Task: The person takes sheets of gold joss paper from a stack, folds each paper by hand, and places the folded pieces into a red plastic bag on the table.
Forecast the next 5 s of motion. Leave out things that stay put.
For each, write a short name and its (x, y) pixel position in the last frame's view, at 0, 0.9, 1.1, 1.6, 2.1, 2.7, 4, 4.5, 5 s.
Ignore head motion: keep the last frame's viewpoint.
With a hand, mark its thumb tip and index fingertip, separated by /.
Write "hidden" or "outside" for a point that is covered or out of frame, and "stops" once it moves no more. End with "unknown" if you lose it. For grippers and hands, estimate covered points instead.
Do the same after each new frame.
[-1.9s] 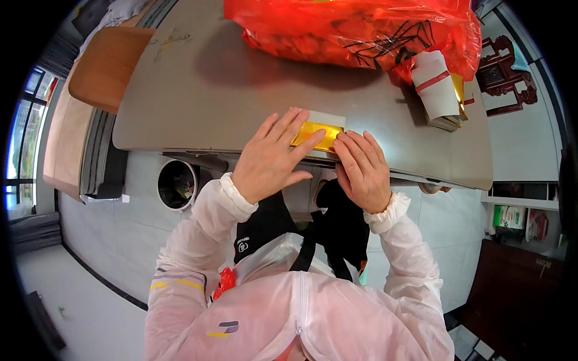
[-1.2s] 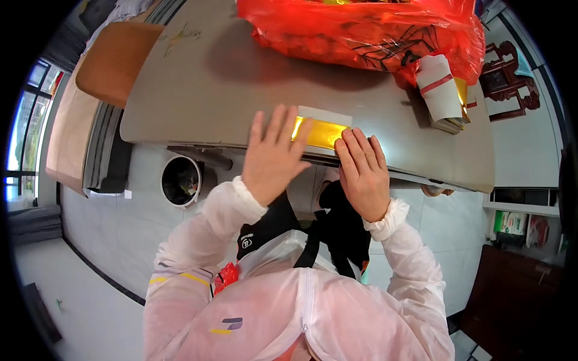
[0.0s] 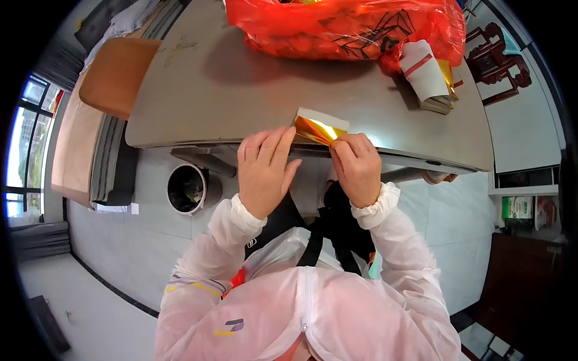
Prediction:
gold joss paper sheet: (321, 127) (321, 124) (322, 124) (324, 123) (327, 121) (326, 120) (328, 117) (321, 113) (334, 140)
left hand: (295, 163)/(291, 129) (312, 144)/(313, 132) (316, 145)/(314, 131) (314, 142)/(315, 124) (316, 129)/(315, 114) (314, 118)/(310, 108) (327, 152)/(331, 113) (307, 151)/(306, 111) (318, 152)/(312, 118)
right hand: (335, 152)/(334, 145) (338, 146)/(337, 129) (340, 147)/(338, 129) (340, 143)/(339, 124) (341, 133)/(341, 122) (340, 124)/(344, 117) (344, 150)/(343, 116) (318, 153)/(315, 118) (340, 151)/(344, 138)

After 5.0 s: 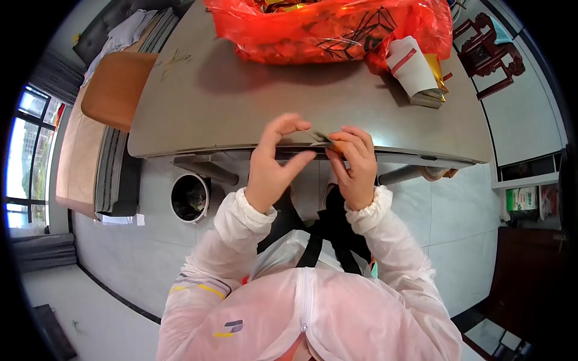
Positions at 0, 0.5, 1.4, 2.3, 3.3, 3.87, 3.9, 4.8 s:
gold joss paper sheet: (323, 141) (323, 135) (320, 115) (316, 114) (321, 115) (314, 125) stops
left hand: (307, 153)/(299, 121) (318, 136)/(329, 113) (321, 156)/(327, 121) (312, 146)/(327, 126) (320, 146)/(334, 124) (285, 153)/(292, 136) (287, 153)/(294, 136) (301, 134)/(296, 129)
right hand: (330, 152)/(333, 138) (347, 158)/(343, 146) (345, 131)/(343, 125) (338, 120)/(344, 117) (362, 126)/(351, 109) (331, 151)/(320, 130) (331, 152)/(319, 131) (332, 152)/(311, 133)

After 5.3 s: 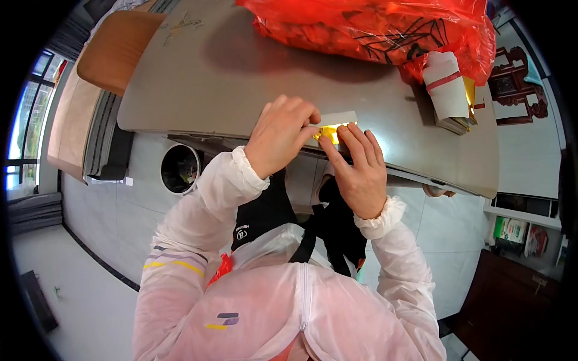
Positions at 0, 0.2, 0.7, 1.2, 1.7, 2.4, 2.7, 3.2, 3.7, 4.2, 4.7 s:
gold joss paper sheet: (330, 128) (330, 128) (329, 131) (329, 135) (331, 137) (341, 161) (342, 165) (344, 175) (342, 167) (342, 169) (337, 164)
left hand: (312, 131)/(312, 121) (309, 123)/(316, 110) (311, 130)/(313, 112) (314, 130)/(314, 120) (320, 156)/(327, 125) (323, 160)/(318, 175) (328, 163)/(329, 180) (332, 175)/(323, 179) (327, 162)/(332, 178) (330, 167)/(331, 182) (325, 169)/(322, 150)
right hand: (340, 161)/(325, 138) (337, 158)/(325, 137) (333, 161)/(325, 139) (350, 129)/(345, 122) (332, 155)/(336, 126) (354, 170)/(350, 160) (353, 174)/(349, 160) (361, 164)/(356, 153) (350, 177)/(345, 169) (351, 177)/(345, 168) (351, 174)/(359, 178)

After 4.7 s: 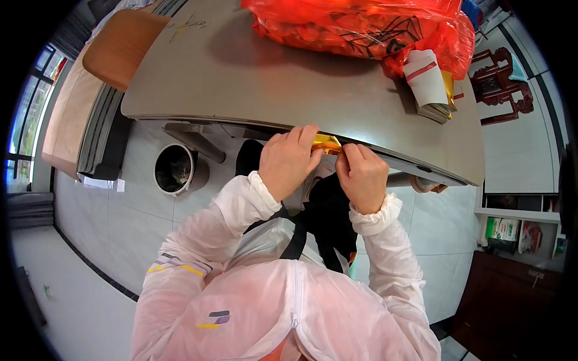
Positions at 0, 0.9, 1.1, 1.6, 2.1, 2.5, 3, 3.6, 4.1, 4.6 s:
gold joss paper sheet: (326, 143) (324, 155) (325, 154) outside hidden hidden hidden hidden hidden hidden
gold joss paper sheet: hidden hidden hidden hidden (425, 77) (425, 80) (423, 99) (325, 111) (321, 106) (311, 107)
left hand: (315, 150)/(312, 131) (309, 146)/(316, 133) (310, 143)/(318, 132) (270, 88)/(276, 71) (267, 89)/(271, 79) (270, 94)/(274, 81) (284, 111)/(286, 101) (309, 146)/(321, 129) (307, 103)/(309, 92) (301, 153)/(318, 129)
right hand: (339, 153)/(347, 156) (335, 156)/(342, 163) (336, 154)/(341, 159) outside/(420, 1) (439, 99)/(434, 76) (438, 111)/(430, 95) (412, 129)/(410, 125) (330, 150)/(329, 140) (337, 112)/(340, 102) (331, 115)/(333, 103)

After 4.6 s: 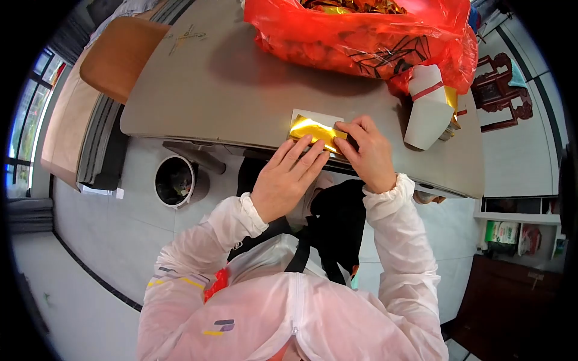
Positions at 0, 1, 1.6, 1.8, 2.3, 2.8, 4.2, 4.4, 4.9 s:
gold joss paper sheet: (317, 130) (317, 126) (316, 126) (317, 127) (314, 127) (316, 125) (329, 139) stops
left hand: (307, 177)/(325, 154) (306, 171)/(332, 146) (307, 170)/(333, 145) (311, 167)/(331, 145) (279, 157)/(290, 132) (312, 165)/(322, 146) (312, 156)/(316, 142) (312, 156)/(315, 141) (315, 157)/(319, 136)
right hand: (337, 139)/(339, 126) (347, 133)/(343, 122) (345, 134)/(343, 122) (346, 134)/(346, 118) (329, 168)/(334, 140) (332, 164)/(331, 144) (345, 163)/(347, 145) (343, 163)/(345, 144) (345, 161)/(347, 141)

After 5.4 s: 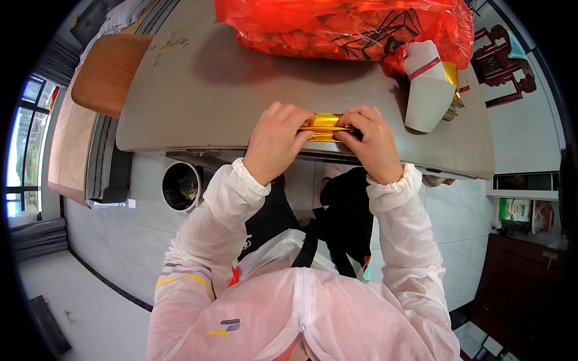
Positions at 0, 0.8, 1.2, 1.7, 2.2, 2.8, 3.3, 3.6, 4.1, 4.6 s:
gold joss paper sheet: (324, 127) (322, 127) (324, 125) (324, 126) (317, 125) (315, 127) (347, 135) (320, 145) (315, 132) (311, 131)
left hand: (310, 133)/(310, 122) (308, 122)/(308, 113) (321, 159)/(322, 124) (320, 159)/(321, 121) (301, 161)/(301, 115) (294, 160)/(294, 125) (335, 147)/(330, 115) (318, 139)/(334, 115) (307, 163)/(321, 143) (305, 166)/(321, 146)
right hand: (339, 135)/(342, 124) (339, 123)/(348, 119) (338, 127)/(345, 114) (337, 158)/(338, 122) (321, 160)/(322, 121) (334, 156)/(338, 126) (330, 160)/(332, 148) (352, 166)/(349, 155) (342, 153)/(337, 141) (335, 137)/(338, 132)

